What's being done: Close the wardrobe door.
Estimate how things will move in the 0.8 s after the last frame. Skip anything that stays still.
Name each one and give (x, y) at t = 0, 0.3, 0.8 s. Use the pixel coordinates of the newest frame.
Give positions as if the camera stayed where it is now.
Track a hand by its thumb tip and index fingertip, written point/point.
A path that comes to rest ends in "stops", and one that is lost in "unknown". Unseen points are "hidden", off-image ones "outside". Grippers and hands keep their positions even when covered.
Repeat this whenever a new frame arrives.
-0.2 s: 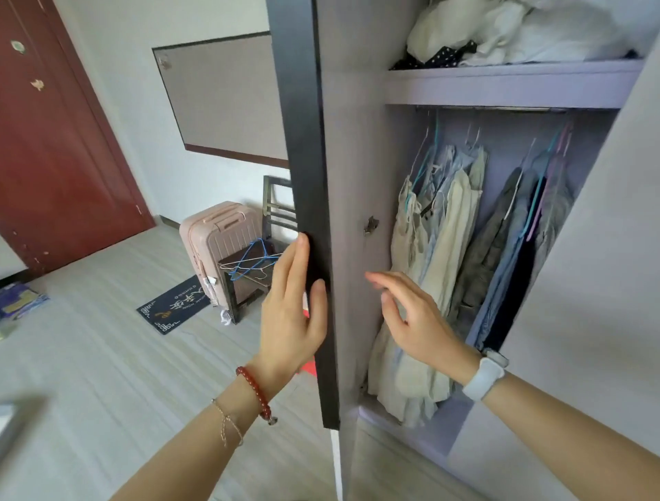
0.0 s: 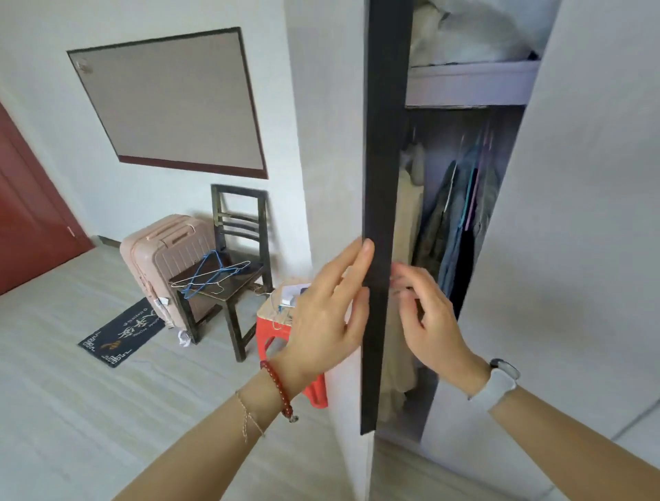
light grey wardrobe door with long black handle: (345, 207) (401, 177) (410, 112)
left hand: (358, 282)/(365, 237) (455, 242)/(476, 203) (485, 177)/(500, 139)
right hand: (399, 286)/(385, 260) (476, 283)/(478, 243) (489, 248)/(498, 207)

